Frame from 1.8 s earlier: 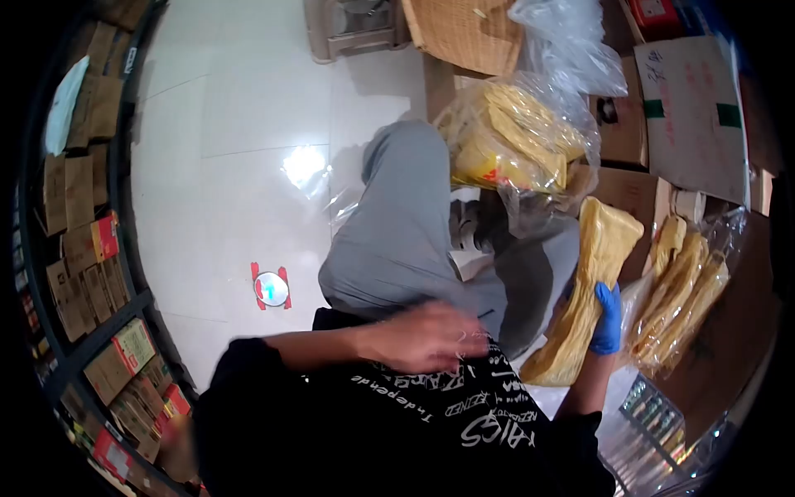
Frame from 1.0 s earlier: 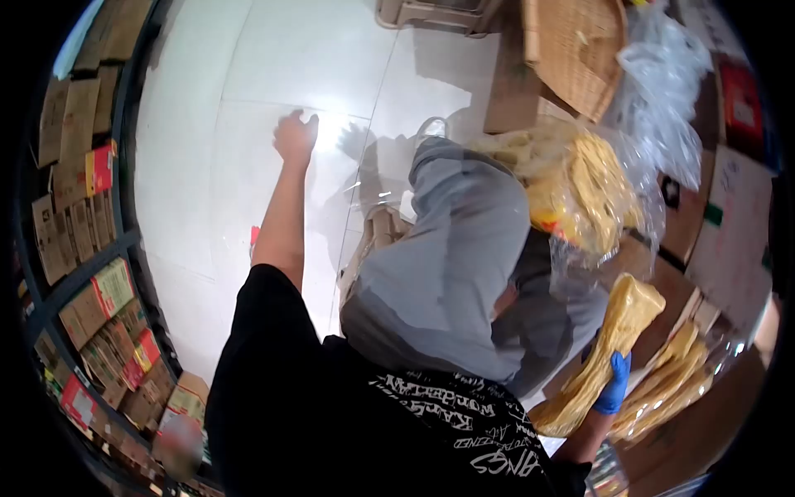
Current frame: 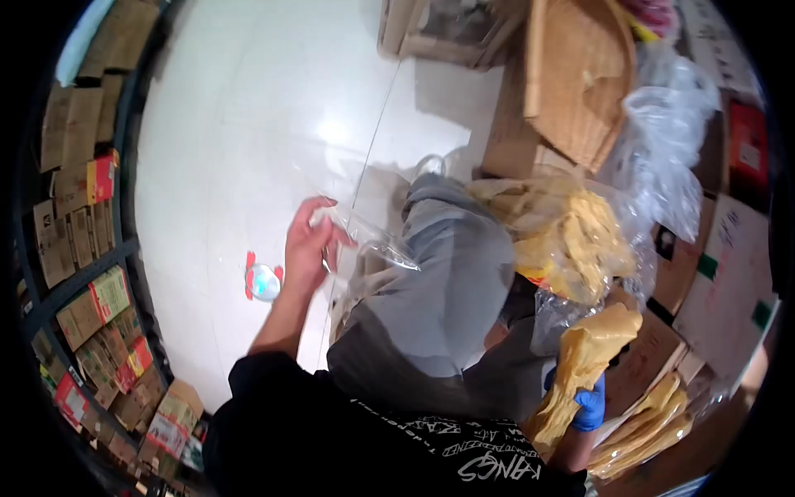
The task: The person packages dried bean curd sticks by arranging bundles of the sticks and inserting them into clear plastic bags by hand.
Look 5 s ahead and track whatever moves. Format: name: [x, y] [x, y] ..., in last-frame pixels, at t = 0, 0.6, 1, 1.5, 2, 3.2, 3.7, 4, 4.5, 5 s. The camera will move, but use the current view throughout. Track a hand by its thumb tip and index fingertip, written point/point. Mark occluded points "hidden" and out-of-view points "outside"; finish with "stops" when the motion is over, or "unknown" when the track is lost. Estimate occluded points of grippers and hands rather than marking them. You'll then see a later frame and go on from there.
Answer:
bundle of yellow dried bean curd sticks: [571, 381] [550, 446] [555, 456] [551, 443] [549, 438] [550, 440] [572, 459] [567, 467] [574, 473] outside
long clear plastic bag: [363, 226] [401, 364] [373, 374] [375, 343] [403, 327] [466, 320] [674, 343] [517, 297] [429, 336] [415, 303]
left hand: [327, 214]/[331, 197] [388, 456]/[418, 434] [388, 462]/[421, 449] [405, 396]/[430, 389] [417, 387]/[434, 378] [557, 395]/[557, 388] outside [490, 429]/[473, 423] outside [448, 383]/[442, 389]
right hand: [577, 395]/[578, 350] [554, 457]/[566, 418] [559, 466]/[572, 432] [553, 452]/[565, 419] [554, 444]/[562, 413] [560, 445]/[569, 413] [584, 465]/[596, 433] [576, 473]/[586, 443] [577, 483]/[598, 447] unknown

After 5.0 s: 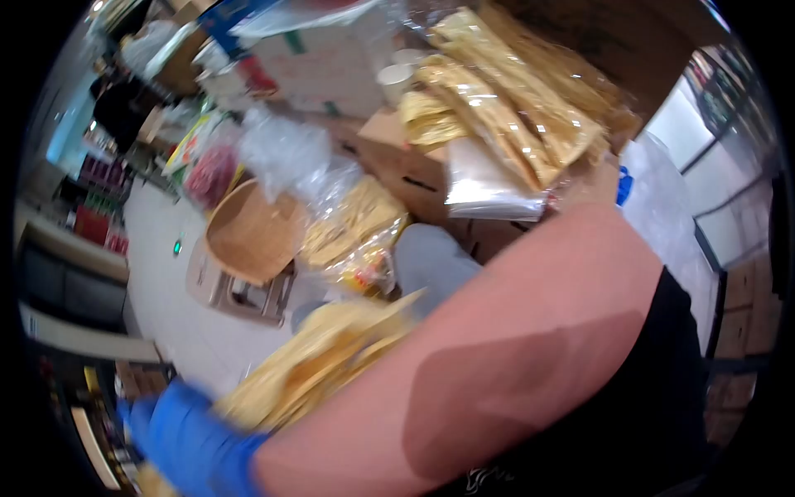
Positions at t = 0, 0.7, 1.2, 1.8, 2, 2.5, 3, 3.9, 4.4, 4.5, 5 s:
bundle of yellow dried bean curd sticks: [280, 391] [242, 467] [265, 410] [218, 411] [143, 465] [176, 434] [269, 321] [406, 333] [404, 344] [402, 344] [377, 340]
long clear plastic bag: [270, 389] [319, 382] hidden hidden hidden hidden [312, 376] [306, 333] [297, 335] [294, 331] [278, 339]
left hand: [362, 380]/[356, 387] [338, 386]/[334, 386] [342, 381]/[340, 381] [344, 384]/[341, 385] [342, 385]/[339, 386] [338, 385]/[335, 386] [321, 394]/[320, 389] [323, 335]/[323, 336] [321, 328]/[321, 330] [316, 328]/[315, 328] [306, 332]/[301, 328]
right hand: [243, 449]/[172, 381] outside/[166, 482] outside/[160, 478] outside/[144, 470] outside/[146, 462] [193, 471]/[142, 363] [237, 329]/[222, 249] [370, 342]/[371, 296] [363, 352]/[371, 305] [363, 356]/[368, 308] [368, 351]/[354, 299]

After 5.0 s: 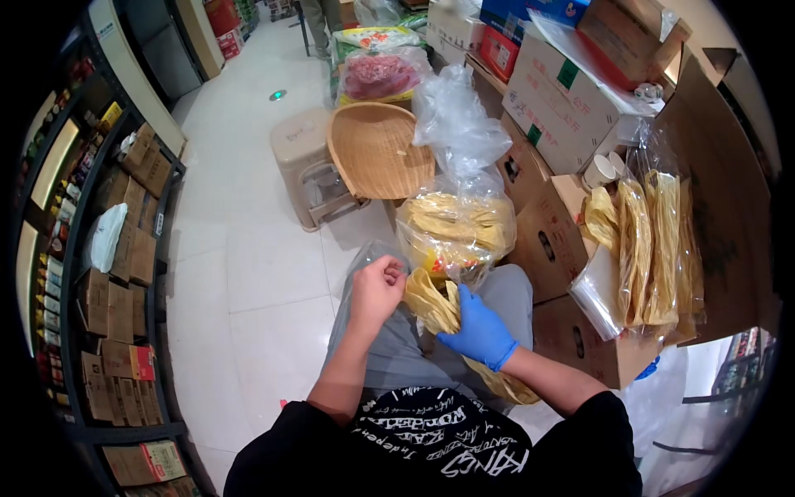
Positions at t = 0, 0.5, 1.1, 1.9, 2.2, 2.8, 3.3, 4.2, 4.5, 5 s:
bundle of yellow dried bean curd sticks: [453, 329] [450, 320] [474, 334] [507, 335] [500, 331] [487, 347] [476, 338] [503, 339] [502, 337] [523, 353]
long clear plastic bag: [370, 257] [371, 249] [376, 244] [391, 255] [389, 257] [401, 254] [427, 239] [436, 231] [413, 228] [415, 231]
left hand: [404, 274]/[400, 267] [404, 266]/[399, 266] [391, 259]/[386, 257] [426, 283]/[434, 272] [418, 291]/[423, 280] [422, 316]/[432, 301] [419, 286]/[422, 279] [444, 271]/[446, 264] [430, 271]/[426, 271] [399, 208]/[378, 212]
right hand: [440, 332]/[462, 285] [442, 337]/[468, 279] [462, 348]/[479, 275] [495, 359]/[473, 313] [484, 349]/[470, 315] [455, 344]/[452, 316] [458, 345]/[466, 300] [488, 344]/[490, 311] [491, 344]/[491, 311] [511, 356]/[510, 338]

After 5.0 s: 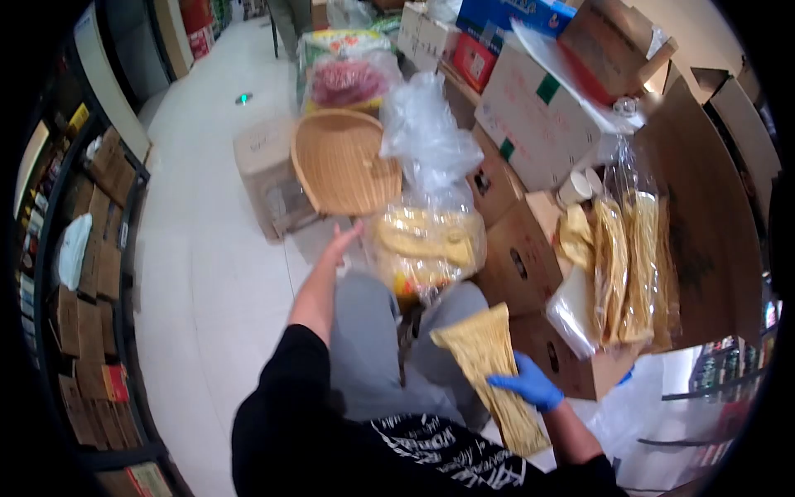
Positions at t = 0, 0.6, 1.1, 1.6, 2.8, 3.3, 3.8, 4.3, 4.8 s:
bundle of yellow dried bean curd sticks: [499, 378] [485, 327] [492, 362] [497, 382] [469, 420] [458, 412] [452, 405] [456, 396] [444, 389]
long clear plastic bag: [383, 248] [417, 212] [399, 316] [378, 335] [375, 319] [370, 322] [368, 319] [367, 321] [362, 315]
left hand: [365, 226]/[344, 228] [361, 201]/[365, 196] [353, 313]/[360, 307] [387, 387]/[370, 343] [389, 360]/[388, 358] [390, 369]/[386, 366] [385, 361]/[380, 361] [382, 373]/[384, 368] [372, 368]/[371, 358]
right hand: [488, 383]/[486, 362] [474, 327]/[476, 308] [486, 366]/[480, 335] [494, 386]/[487, 359] [454, 421]/[440, 406] [439, 414]/[428, 412] [431, 410]/[424, 404] [426, 396]/[428, 385] [427, 396]/[417, 372]

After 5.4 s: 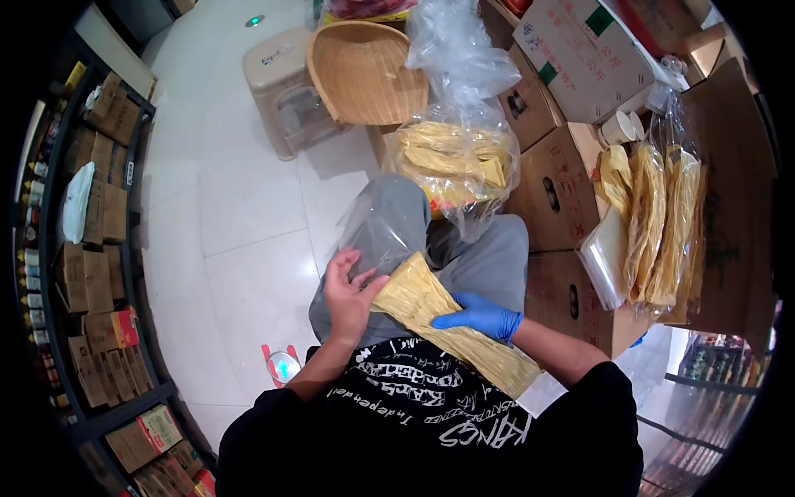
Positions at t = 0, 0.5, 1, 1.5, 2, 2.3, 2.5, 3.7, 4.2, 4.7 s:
bundle of yellow dried bean curd sticks: [457, 327] [455, 327] [451, 329] [457, 326] [456, 321] [455, 318] [456, 316] [452, 305] [457, 300] [467, 289]
long clear plastic bag: [381, 232] [378, 237] [380, 237] [388, 234] [391, 231] [392, 224] [393, 223] [398, 212] [399, 210] [426, 197]
left hand: [383, 278]/[358, 252] [386, 284]/[317, 253] [387, 292]/[387, 270] [384, 276]/[398, 272] [374, 267]/[395, 265] [371, 264]/[392, 262] [378, 266]/[395, 264] [406, 263]/[402, 253] [381, 260]/[396, 265] [389, 262]/[401, 271]
right hand: [433, 323]/[429, 311] [432, 329]/[429, 311] [432, 332]/[423, 311] [441, 326]/[430, 312] [446, 316]/[433, 304] [447, 314]/[434, 302] [447, 313]/[435, 301] [442, 301]/[431, 282] [450, 295]/[437, 278] [461, 283]/[448, 267]

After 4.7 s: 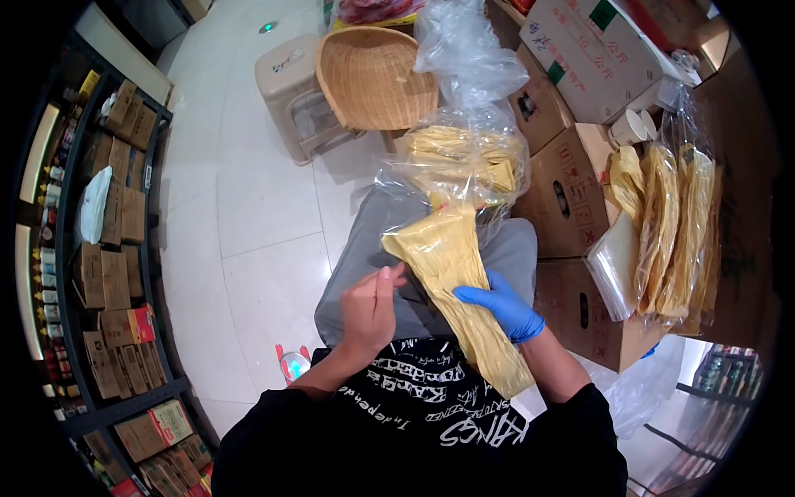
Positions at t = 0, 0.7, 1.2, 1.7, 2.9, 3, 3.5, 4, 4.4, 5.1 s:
bundle of yellow dried bean curd sticks: [463, 298] [462, 298] [461, 297] [456, 302] [448, 288] [449, 280] [445, 269] [446, 289] [439, 291] [437, 282]
long clear plastic bag: [422, 205] [423, 205] [421, 205] [417, 206] [413, 205] [413, 206] [406, 222] [390, 220] [392, 211] [392, 206]
left hand: [383, 269]/[398, 278] [384, 247]/[386, 269] [400, 272]/[397, 284] [421, 252]/[419, 243] [403, 265]/[391, 238] [408, 269]/[396, 247] [416, 287]/[393, 259] [424, 253]/[422, 244] [397, 246]/[399, 237] [388, 249]/[391, 243]
right hand: [455, 292]/[446, 275] [453, 291]/[444, 268] [448, 288]/[441, 263] [434, 293]/[462, 244] [428, 275]/[482, 230] [423, 271]/[479, 225] [426, 279]/[474, 222] [419, 293]/[457, 242] [428, 284]/[436, 267] [408, 264]/[412, 259]

